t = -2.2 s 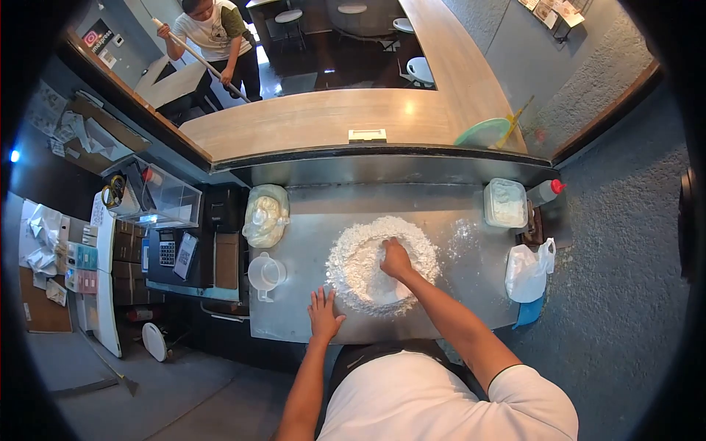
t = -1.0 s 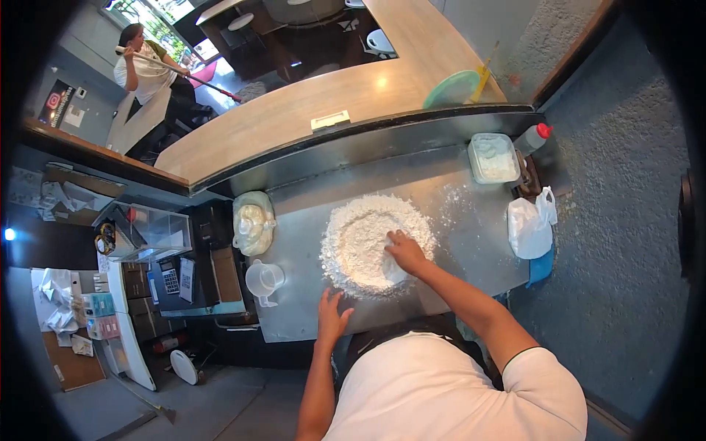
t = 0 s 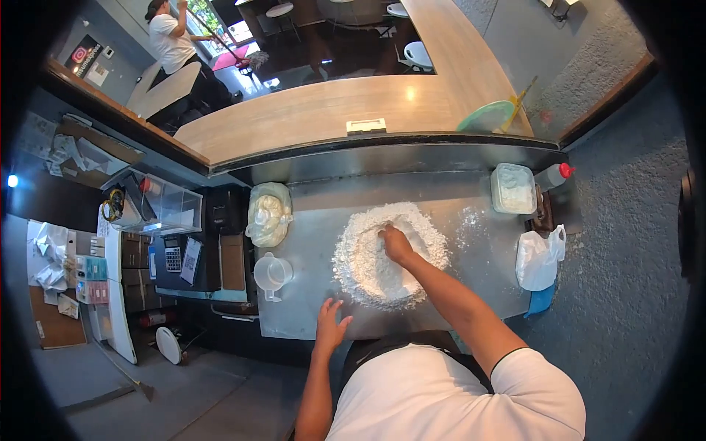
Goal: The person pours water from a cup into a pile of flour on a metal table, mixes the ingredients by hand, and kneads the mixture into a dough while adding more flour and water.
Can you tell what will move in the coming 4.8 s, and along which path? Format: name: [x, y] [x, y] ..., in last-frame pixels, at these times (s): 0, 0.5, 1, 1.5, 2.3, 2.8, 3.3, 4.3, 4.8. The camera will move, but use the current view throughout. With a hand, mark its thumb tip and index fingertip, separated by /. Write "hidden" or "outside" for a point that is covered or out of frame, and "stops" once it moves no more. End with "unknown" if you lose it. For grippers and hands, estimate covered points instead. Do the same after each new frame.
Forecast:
left hand: [350, 317]/[341, 300] [359, 322]/[352, 305] [366, 322]/[359, 306] [364, 322]/[358, 306] [354, 319]/[348, 305] [328, 295]/[321, 279] unknown
right hand: [388, 240]/[382, 233] [376, 264]/[368, 254] [390, 278]/[388, 276] [396, 253]/[393, 247] [386, 268]/[380, 250] [400, 264]/[398, 240] [396, 263]/[391, 241] stops

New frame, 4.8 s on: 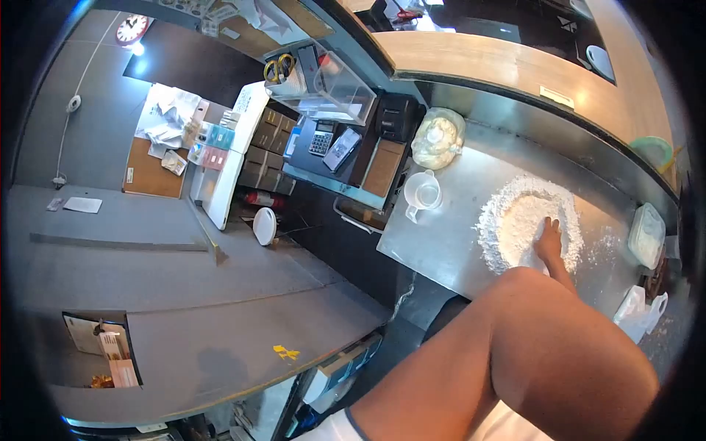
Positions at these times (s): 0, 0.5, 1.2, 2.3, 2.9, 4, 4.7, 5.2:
right hand: [539, 239]/[547, 214] [543, 244]/[545, 223] [518, 238]/[517, 218] [562, 242]/[578, 219] [544, 277]/[559, 253] [559, 251]/[571, 223] [541, 267]/[560, 249] [532, 247]/[545, 234]

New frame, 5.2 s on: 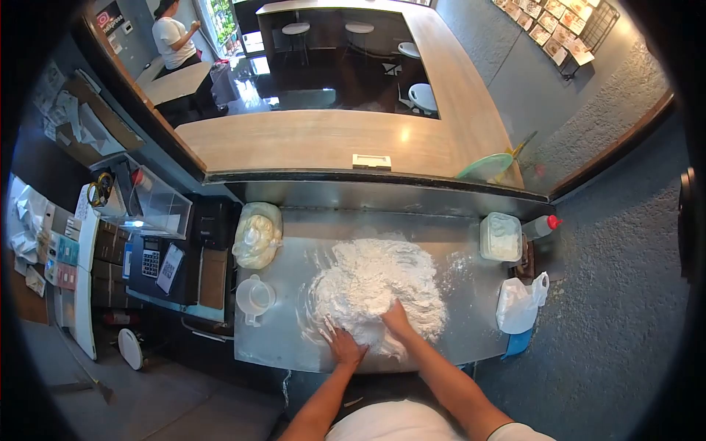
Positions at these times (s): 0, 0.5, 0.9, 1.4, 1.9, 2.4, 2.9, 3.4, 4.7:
pile of white flour mixture: [375, 291] [378, 291] [383, 291] [372, 293] [371, 290] [390, 288] [391, 289] [380, 288] [399, 286]
left hand: [367, 342]/[340, 324] [385, 292]/[382, 278] [340, 283]/[337, 276] [359, 334]/[338, 302] [387, 287]/[380, 273] [362, 258]/[363, 247] [379, 277]/[385, 262] [351, 339]/[346, 313] [377, 265]/[386, 239]
right hand: [379, 311]/[389, 292] [392, 290]/[396, 261] [401, 314]/[408, 290] [399, 275]/[395, 244] [386, 286]/[379, 272] [430, 302]/[429, 282] [395, 322]/[397, 311] [397, 287]/[405, 266] [421, 315]/[426, 295]

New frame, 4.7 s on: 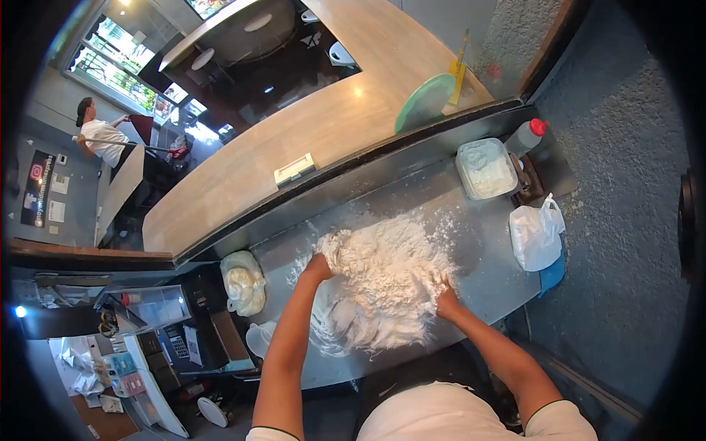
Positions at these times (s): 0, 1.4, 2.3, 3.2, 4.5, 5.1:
pile of white flour mixture: [383, 280] [361, 293] [369, 281] [363, 289] [368, 282] [362, 297]
left hand: [351, 269]/[349, 237] [355, 297]/[353, 282] [376, 287]/[374, 274] [374, 312]/[361, 299] [380, 284]/[368, 267] [372, 331]/[344, 312]
right hand: [419, 300]/[416, 278] [365, 299]/[360, 285] [366, 292]/[366, 277] [377, 283]/[366, 271] [372, 292]/[364, 274] [352, 267]/[348, 228]

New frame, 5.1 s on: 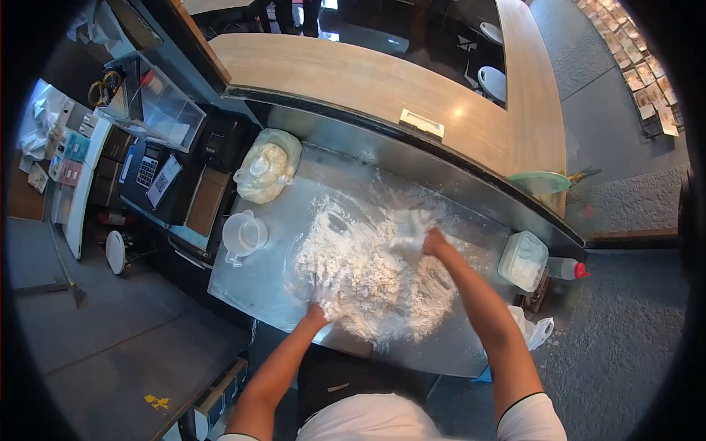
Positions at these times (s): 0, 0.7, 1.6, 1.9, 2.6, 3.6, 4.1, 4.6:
pile of white flour mixture: [375, 272] [387, 268] [393, 267] [386, 274] [391, 271] [393, 271] [391, 262] [377, 260]
left hand: [355, 307]/[345, 272] [383, 271]/[383, 259] [396, 269]/[398, 251] [370, 283]/[373, 267] [390, 269]/[391, 254] [402, 280]/[407, 255] [372, 261]/[377, 246] [397, 263]/[416, 268]
right hand: [393, 242]/[413, 208] [395, 283]/[397, 265] [394, 268]/[396, 251] [416, 260]/[409, 233] [389, 282]/[389, 259] [392, 279]/[404, 257] [427, 276]/[427, 257] [408, 267]/[395, 261]

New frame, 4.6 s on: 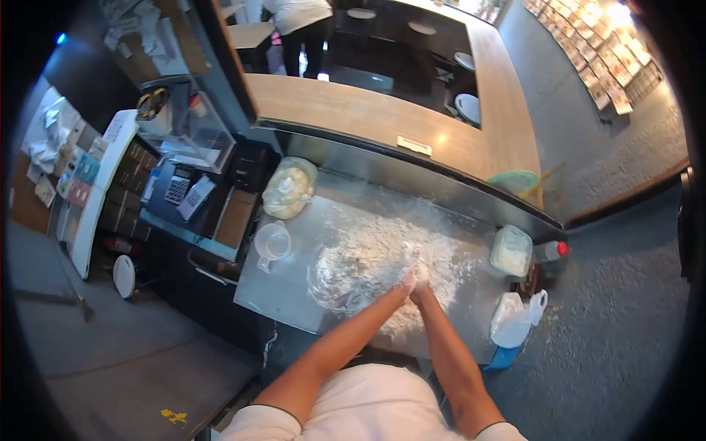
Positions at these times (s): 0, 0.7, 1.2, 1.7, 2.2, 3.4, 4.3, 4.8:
clear plastic measuring cup: [272, 243] [272, 243] [272, 243] [272, 243] [272, 243] [272, 243] [310, 243] [376, 254]
pile of white flour mixture: [386, 268] [386, 268] [386, 268] [386, 268] [386, 268] [388, 269] [389, 271] [407, 276]
left hand: [406, 255]/[421, 259] [417, 236]/[424, 239] [425, 248]/[427, 246] [390, 247]/[388, 244] [423, 279]/[425, 269] [347, 268]/[339, 259] [310, 264]/[305, 263] [368, 266]/[361, 258]
right hand: [415, 256]/[403, 254] [423, 241]/[401, 238] [414, 238]/[402, 236] [410, 264]/[400, 260] [411, 264]/[403, 257] [396, 275]/[397, 272] [385, 292]/[386, 284] [408, 237]/[403, 243]

